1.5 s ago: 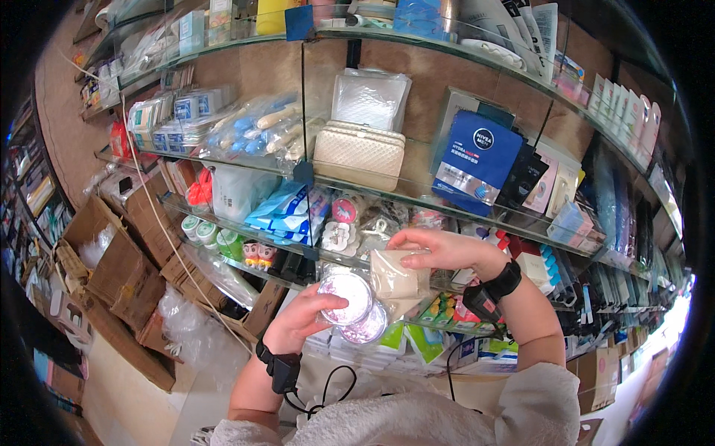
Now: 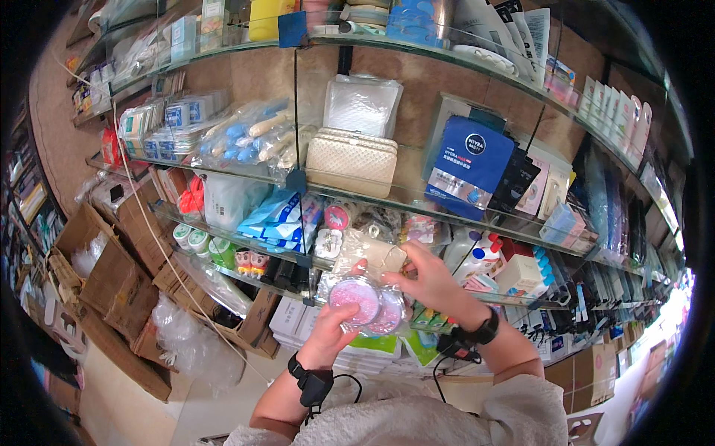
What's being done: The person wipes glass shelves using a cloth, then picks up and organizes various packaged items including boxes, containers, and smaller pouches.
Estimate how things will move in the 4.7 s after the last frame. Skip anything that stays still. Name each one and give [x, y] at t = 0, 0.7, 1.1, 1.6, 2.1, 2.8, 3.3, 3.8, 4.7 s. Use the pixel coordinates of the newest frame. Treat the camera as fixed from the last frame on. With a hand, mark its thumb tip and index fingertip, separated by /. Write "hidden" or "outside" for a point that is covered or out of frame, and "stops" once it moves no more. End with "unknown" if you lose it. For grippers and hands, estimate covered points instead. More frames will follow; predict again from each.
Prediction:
round purple glitter compacts in clear wrappers: [364, 306] [351, 301] [344, 300] [351, 300] [372, 303] [372, 300] [361, 285] [368, 275] [384, 284]
small beige square item in clear wrapper: [371, 258] [362, 257] [356, 255] [360, 251] [410, 175] [414, 181] stops
left hand: [356, 305]/[364, 276] [340, 304]/[347, 270] [335, 302]/[341, 264] [341, 303]/[350, 265] [361, 308]/[378, 261] [364, 304]/[385, 266] [355, 288]/[368, 252] [363, 279]/[368, 244] [378, 286]/[380, 247]
right hand: [389, 273]/[398, 255] [477, 185]/[485, 189] [424, 181]/[429, 177] [390, 223]/[383, 201] [419, 175]/[422, 147] [414, 176]/[404, 149] [479, 172]/[483, 141] [438, 189]/[435, 174] [429, 189]/[424, 175]

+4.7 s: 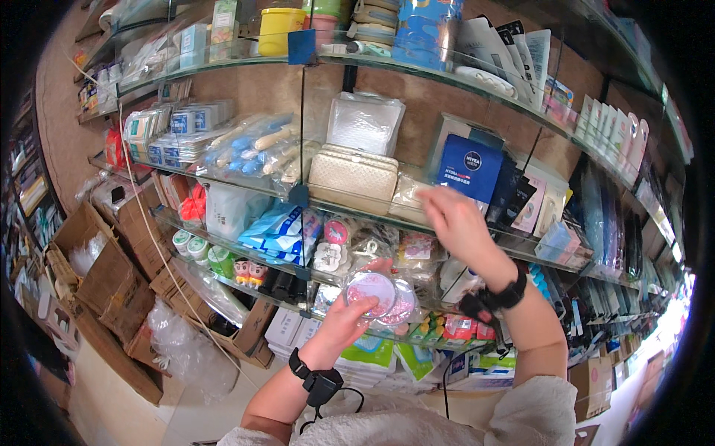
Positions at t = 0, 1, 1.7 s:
right hand: [427, 208]/[423, 194] [423, 203]/[421, 188] [408, 190]/[403, 177]

